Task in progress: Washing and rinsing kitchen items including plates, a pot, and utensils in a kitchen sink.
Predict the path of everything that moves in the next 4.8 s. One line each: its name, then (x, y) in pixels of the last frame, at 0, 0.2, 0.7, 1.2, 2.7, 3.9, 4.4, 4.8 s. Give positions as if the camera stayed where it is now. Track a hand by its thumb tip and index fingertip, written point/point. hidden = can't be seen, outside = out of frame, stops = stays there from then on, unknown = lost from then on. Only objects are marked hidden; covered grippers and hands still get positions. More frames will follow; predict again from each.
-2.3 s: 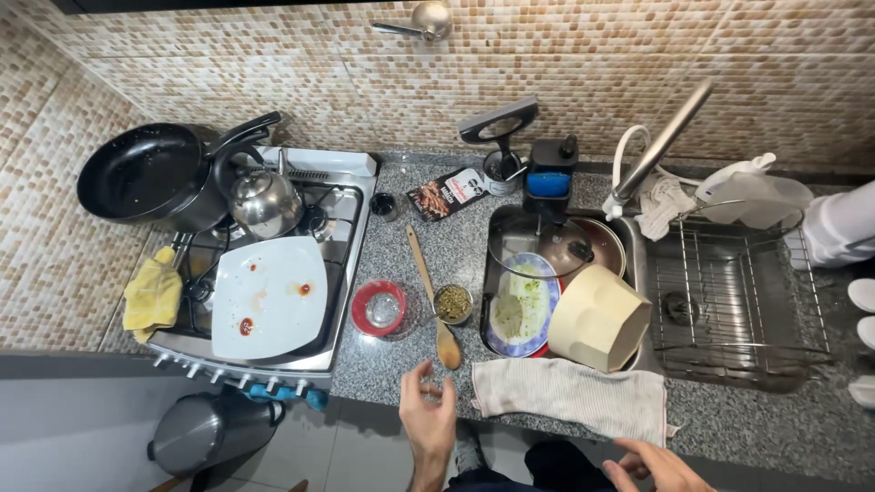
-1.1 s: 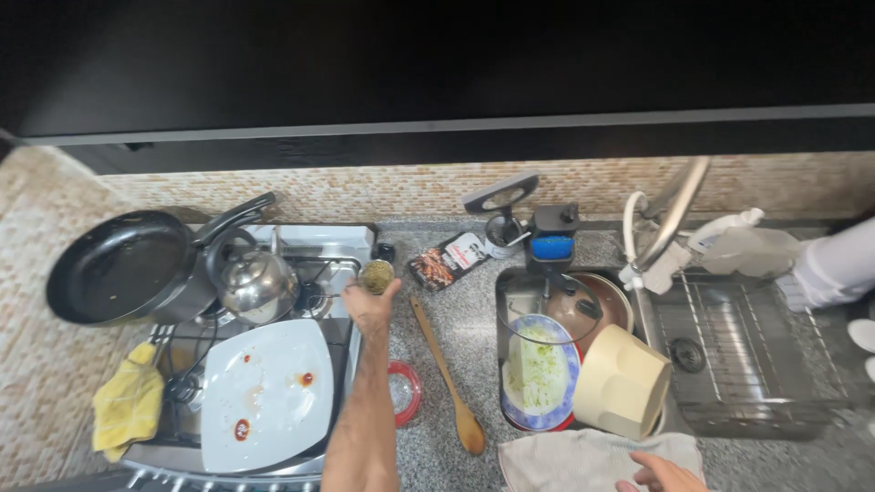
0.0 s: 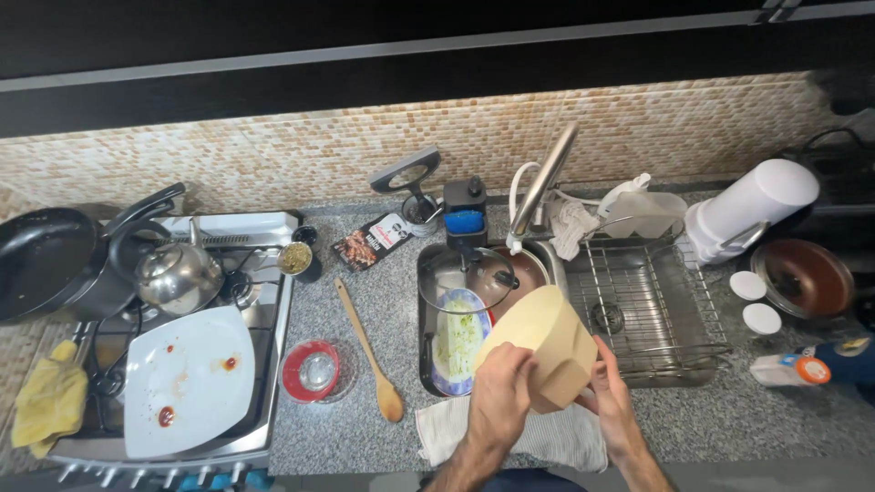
large cream bowl: (539, 347) (476, 339) (389, 306) (356, 300) stops
wooden spoon: (370, 354) (370, 354) (362, 361) (308, 355) (303, 341) (356, 307) (356, 315) (356, 315)
red plate: (450, 379) (450, 379) (450, 379) (450, 379) (450, 379) (450, 379) (480, 355) (477, 362)
left hand: (523, 358)/(523, 355) (493, 403)/(494, 396) (382, 388)/(367, 394) (345, 422)/(327, 434) (291, 335)/(282, 327) (353, 369)/(356, 333) (436, 385)/(435, 369) (453, 305)/(456, 304)
right hand: (587, 363)/(594, 333) (530, 353)/(529, 343) (426, 314)/(446, 298) (440, 334)/(439, 333) (429, 357)/(440, 357) (383, 342)/(388, 355) (506, 326)/(514, 328) (486, 343)/(488, 338)

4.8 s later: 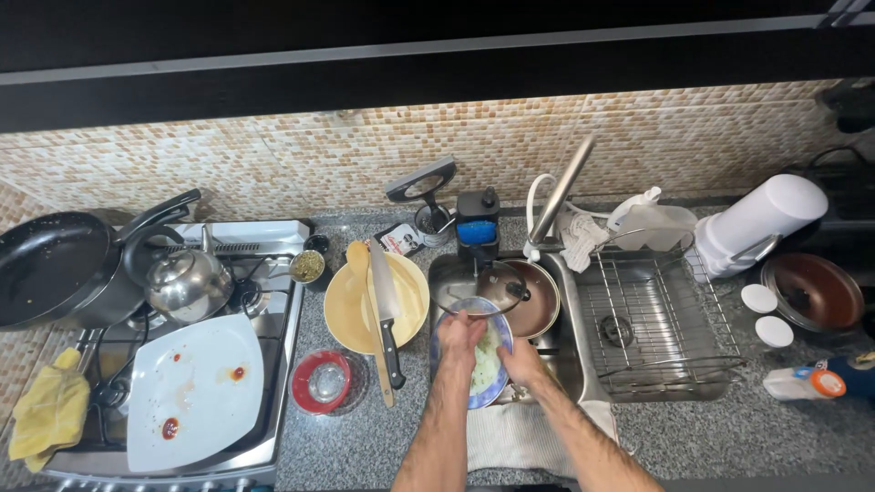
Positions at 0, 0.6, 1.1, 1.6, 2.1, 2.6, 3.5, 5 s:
wooden spoon: (372, 320) (372, 320) (372, 320) (358, 304) (284, 279) (298, 260) (303, 275) (238, 279)
large black-handled chef's knife: (384, 312) (384, 312) (384, 312) (375, 303) (290, 327) (296, 307) (325, 294) (265, 285)
blue-rimmed plate with green scraps: (474, 354) (604, 375) (573, 371) (475, 322) (385, 293) (381, 292) (384, 293) (357, 282)
red plate: (503, 363) (497, 372) (493, 381) (428, 311) (364, 241) (434, 284) stops
small white square plate: hidden (473, 354) (473, 354) (473, 354) (473, 354) (469, 349) (506, 366) (422, 288)
left hand: (464, 310)/(466, 309) (463, 294)/(463, 297) (446, 329)/(453, 330) (391, 350)/(348, 346) (311, 393)/(287, 373) (319, 368)/(298, 355) (365, 339)/(344, 350) (334, 330)/(308, 329)
right hand: (498, 348)/(499, 342) (652, 378)/(638, 373) (634, 384)/(618, 377) (529, 326)/(519, 320) (433, 291)/(431, 286) (472, 332)/(482, 334) (544, 387)/(540, 396) (527, 337)/(531, 332)

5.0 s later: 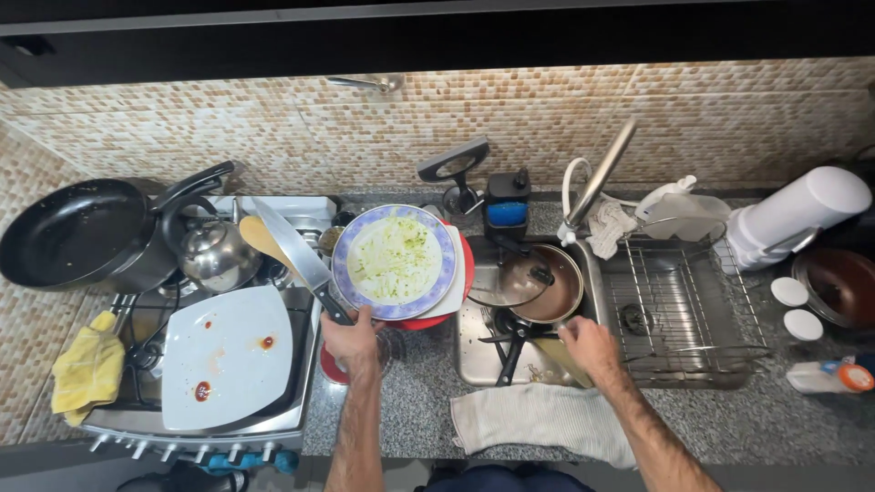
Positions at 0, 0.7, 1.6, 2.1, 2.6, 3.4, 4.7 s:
wooden spoon: (278, 251) (291, 291) (298, 378) (303, 402) (329, 340) (328, 322) (342, 386)
large black-handled chef's knife: (304, 260) (324, 297) (339, 390) (343, 418) (361, 364) (348, 342) (360, 404)
flat olive-yellow spatula: (561, 358) (553, 349) (497, 354) (508, 350) (533, 354) (484, 337) (500, 392)
bunch of black-handled cutlery: (495, 340) (495, 340) (495, 340) (495, 340) (495, 340) (466, 335) (503, 407)
left hand: (369, 307)/(343, 305) (359, 356)/(337, 363) (390, 458)/(376, 455) (405, 482)/(395, 485) (393, 446)/(386, 450) (352, 406)/(340, 403) (381, 475)/(369, 482)
right hand: (557, 326)/(560, 322) (557, 380)/(548, 337) (499, 379)/(511, 360) (531, 368)/(538, 363) (559, 369)/(563, 366) (484, 343)/(484, 347) (491, 393)/(496, 397)

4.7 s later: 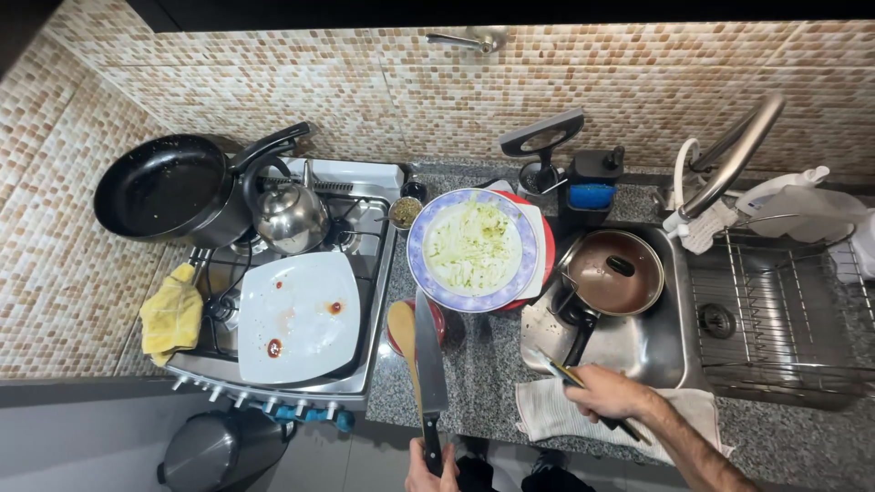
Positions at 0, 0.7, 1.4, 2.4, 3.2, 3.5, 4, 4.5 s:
wooden spoon: (410, 358) (456, 367) (465, 396) (481, 374) stops
large black-handled chef's knife: (429, 379) (467, 377) (455, 368) (434, 362) stops
flat olive-yellow spatula: (581, 387) (518, 372) (477, 341) (487, 344) stops
bunch of black-handled cutlery: (602, 409) (539, 413) (477, 364) (483, 348) stops
metal faucet handle: hidden hidden hidden (717, 192) (697, 204) (706, 197) hidden hidden
left hand: (448, 448)/(437, 454) (468, 437)/(453, 432) (470, 406)/(453, 401) (571, 423)/(575, 410) (577, 376)/(576, 356) (582, 358)/(583, 335) (582, 335)/(582, 313) (621, 153)/(636, 135)
right hand: (570, 386)/(574, 390) (508, 379)/(517, 384) (472, 362)/(494, 329) (695, 345)/(703, 335) (670, 227)/(677, 192) (677, 224)/(679, 189) (631, 192)/(641, 177) (634, 177)/(639, 183)

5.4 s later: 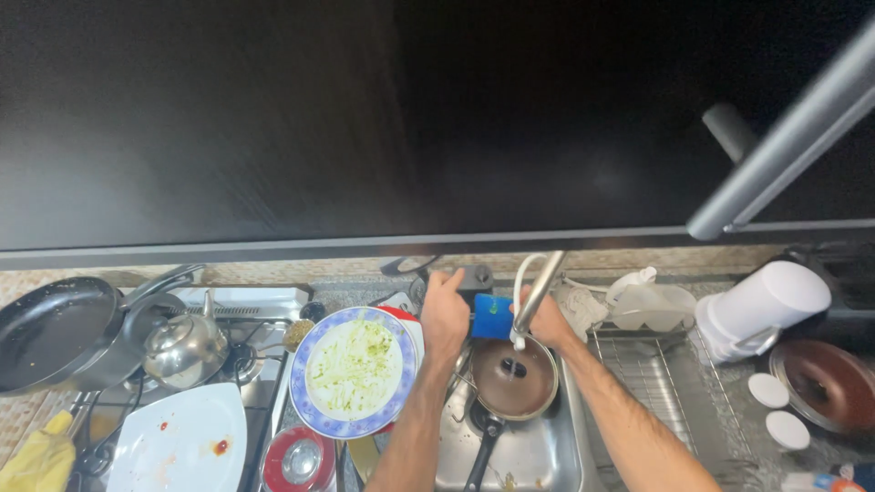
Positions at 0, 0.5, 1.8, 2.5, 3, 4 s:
flat olive-yellow spatula: (365, 455) (365, 455) (365, 455) (377, 475) (379, 468) (528, 435)
blue sponge: (492, 317) (512, 367) (534, 410) (537, 406) (542, 409) (552, 379)
left hand: (462, 302)/(472, 284) (485, 393)/(477, 372) outside (388, 490)/outside (394, 487)/outside (519, 455)/(529, 475)
right hand: (511, 308)/(517, 307) (537, 372)/(543, 373) (530, 368)/(520, 394) (528, 372)/(522, 390) (533, 372)/(530, 396) (551, 375)/(533, 372)

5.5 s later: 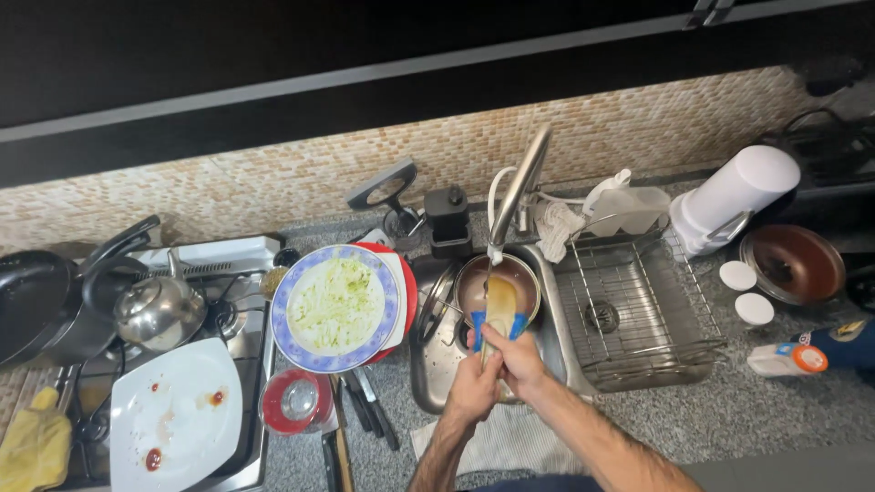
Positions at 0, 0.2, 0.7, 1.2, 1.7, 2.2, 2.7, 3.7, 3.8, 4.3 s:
flat olive-yellow spatula: (498, 312) (500, 336) (504, 340) (486, 279) (494, 281) (498, 271) (493, 279) (493, 280) (506, 269) (577, 213)
blue sponge: (498, 327) (511, 293) (514, 296) (540, 321) (560, 356) (545, 283) (521, 243) (550, 312) (554, 337) (573, 376)
left hand: (501, 357)/(503, 377) (503, 365)/(504, 385) (499, 362)/(502, 385) (488, 307)/(498, 311) (504, 302)/(513, 292) (489, 282)/(495, 277) (490, 294)/(491, 284) (495, 289)/(493, 280) (498, 287)/(496, 279) (569, 233)/(564, 227)
right hand: (501, 306)/(490, 302) (503, 300)/(493, 302) (508, 297)/(501, 294) (537, 316)/(532, 318) (554, 364)/(558, 342) (541, 293)/(538, 254) (519, 255)/(511, 216) (544, 318)/(557, 274) (549, 349)/(561, 306) (567, 390)/(579, 344)

